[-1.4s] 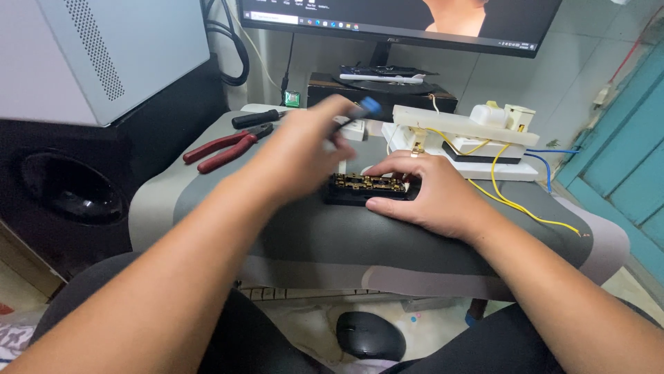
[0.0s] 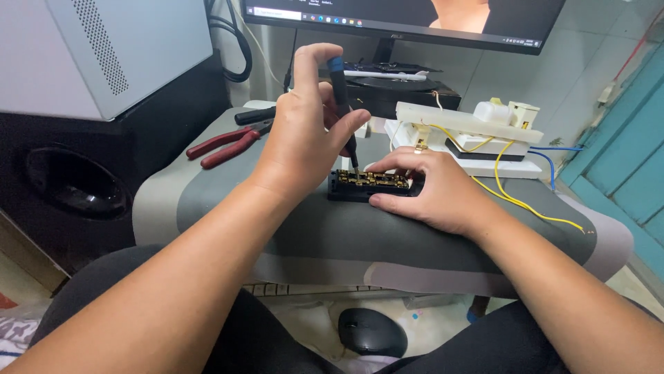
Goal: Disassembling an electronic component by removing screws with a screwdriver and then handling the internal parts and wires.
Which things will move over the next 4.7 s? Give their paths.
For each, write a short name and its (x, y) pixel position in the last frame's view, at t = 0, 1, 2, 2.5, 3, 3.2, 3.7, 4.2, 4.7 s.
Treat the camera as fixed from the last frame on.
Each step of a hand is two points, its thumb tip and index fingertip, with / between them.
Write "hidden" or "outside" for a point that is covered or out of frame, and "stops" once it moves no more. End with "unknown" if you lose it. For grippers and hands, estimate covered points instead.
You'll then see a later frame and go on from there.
black screwdriver with blue cap: (344, 114) (372, 112) (365, 114) (362, 112) (363, 114) (365, 112) (361, 112) stops
left hand: (362, 117)/(338, 60) (368, 121)/(383, 62) (369, 113)/(371, 59) (374, 119)/(364, 59) (367, 107)/(367, 57) (352, 102)/(369, 53) (356, 103)/(368, 55) (363, 105)/(363, 53) (371, 118)/(364, 54)

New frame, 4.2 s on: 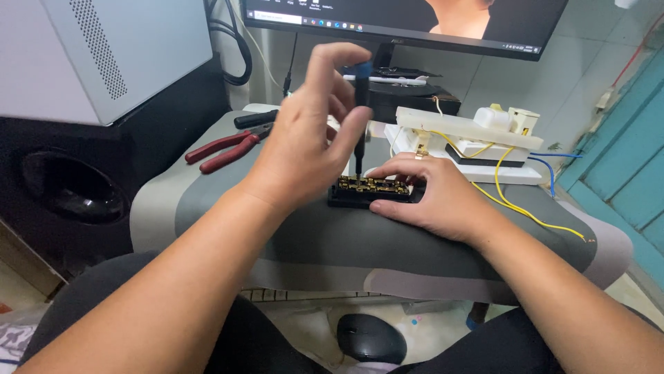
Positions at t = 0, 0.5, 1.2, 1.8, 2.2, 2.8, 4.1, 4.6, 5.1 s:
black screwdriver with blue cap: (360, 119) (359, 116) (260, 91) (212, 76) (223, 91) (328, 103) (366, 117) (365, 115) (351, 117)
black socket base with brass contacts: (372, 195) (373, 195) (373, 194) (367, 197) (350, 196) (343, 195) stops
brass contact strip: (372, 181) (372, 181) (372, 181) (368, 183) (351, 181) stops
left hand: (363, 112)/(364, 60) (371, 125)/(365, 61) (272, 87)/(254, 83) (219, 73)/(208, 84) (233, 91)/(224, 101) (342, 108)/(307, 43) (369, 126)/(375, 62) (359, 120)/(372, 63) (362, 121)/(347, 67)
right hand: (371, 205)/(365, 183) (372, 205)/(366, 182) (373, 205)/(366, 183) (383, 205)/(367, 177) (380, 203)/(375, 165) (381, 206)/(374, 164) (377, 207)/(369, 179) stops

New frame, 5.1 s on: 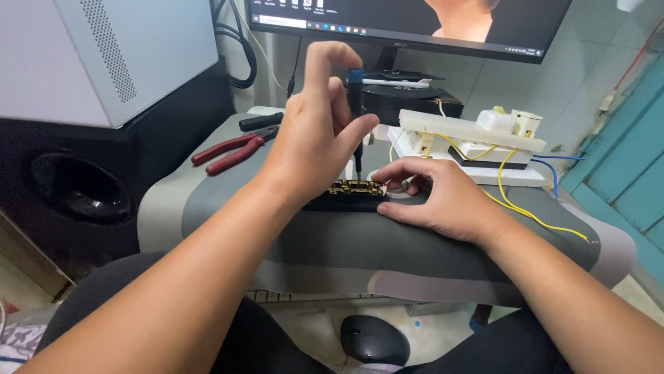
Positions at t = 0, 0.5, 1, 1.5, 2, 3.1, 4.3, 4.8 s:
black screwdriver with blue cap: (356, 121) (361, 119) (356, 119) (358, 122) (360, 121) (312, 91) (314, 131) (284, 118)
left hand: (367, 124)/(352, 71) (356, 117)/(359, 67) (368, 118)/(347, 71) (363, 114)/(353, 69) (365, 116)/(356, 69) (323, 93)/(305, 59) (327, 147)/(315, 151) (296, 132)/(285, 140)

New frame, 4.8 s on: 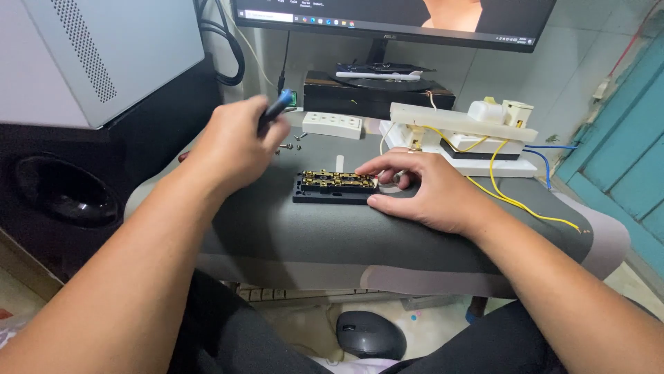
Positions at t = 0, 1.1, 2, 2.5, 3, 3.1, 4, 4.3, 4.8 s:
black screwdriver with blue cap: (270, 114) (305, 143) (301, 130) (296, 114) (298, 83) (298, 77) (361, 118) (355, 115) (353, 115)
brass contact strip: (337, 175) (336, 175) (339, 167) (340, 159) (337, 175) stops
left hand: (282, 128)/(272, 136) (312, 168)/(308, 163) (319, 149)/(312, 149) (325, 134)/(319, 130) (310, 83)/(322, 86) (315, 76)/(318, 50) (347, 121)/(374, 61) (368, 121)/(357, 66) (365, 121)/(354, 62)

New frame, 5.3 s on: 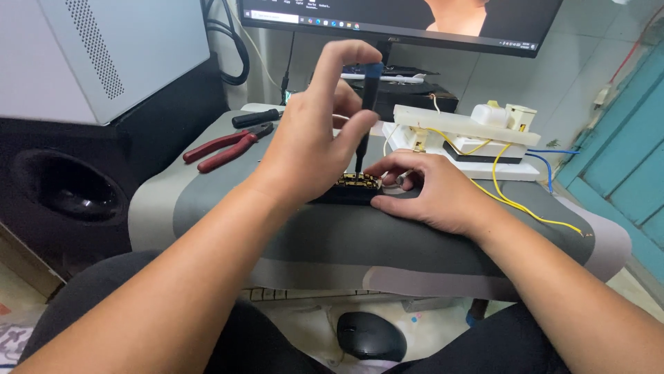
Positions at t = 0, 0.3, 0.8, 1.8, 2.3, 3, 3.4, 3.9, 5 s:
black screwdriver with blue cap: (366, 117) (365, 119) (362, 118) (357, 117) (355, 116) (357, 118) (355, 117) (363, 116) (338, 102)
left hand: (360, 120)/(374, 61) (363, 112)/(373, 64) (354, 106)/(365, 65) (365, 117)/(355, 67) (363, 116)/(353, 65) (357, 111)/(356, 64) (358, 105)/(350, 66) (363, 108)/(367, 64) (343, 83)/(317, 29)

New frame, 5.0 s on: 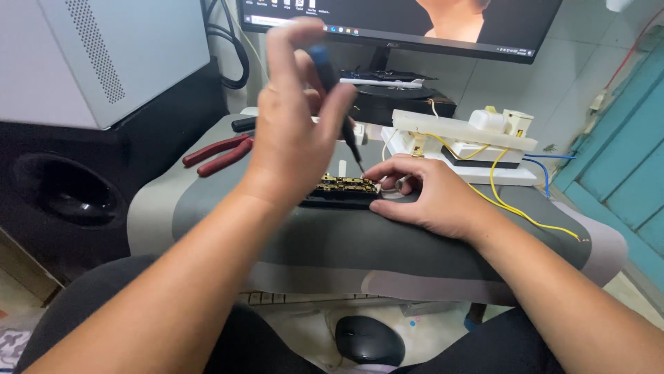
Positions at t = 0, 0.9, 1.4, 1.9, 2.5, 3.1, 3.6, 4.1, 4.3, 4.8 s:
black screwdriver with blue cap: (339, 107) (382, 159) (386, 172) (352, 95) (338, 122) (348, 123) (349, 122) (354, 120) (354, 121) (360, 121)
black socket base with brass contacts: (338, 195) (362, 199) (371, 200) (337, 194) stops
left hand: (345, 89)/(320, 35) (358, 177)/(401, 130) (367, 184)/(394, 152) (368, 95)/(358, 105) (352, 92)/(330, 68) (365, 100)/(347, 72) (365, 99)/(349, 70) (351, 102)/(362, 60) (351, 104)/(361, 63) (353, 109)/(378, 64)
right hand: (374, 206)/(365, 182) (366, 209)/(372, 182) (366, 212)/(375, 184) (356, 198)/(364, 179) (361, 188)/(362, 188) (365, 185)/(374, 188) stops

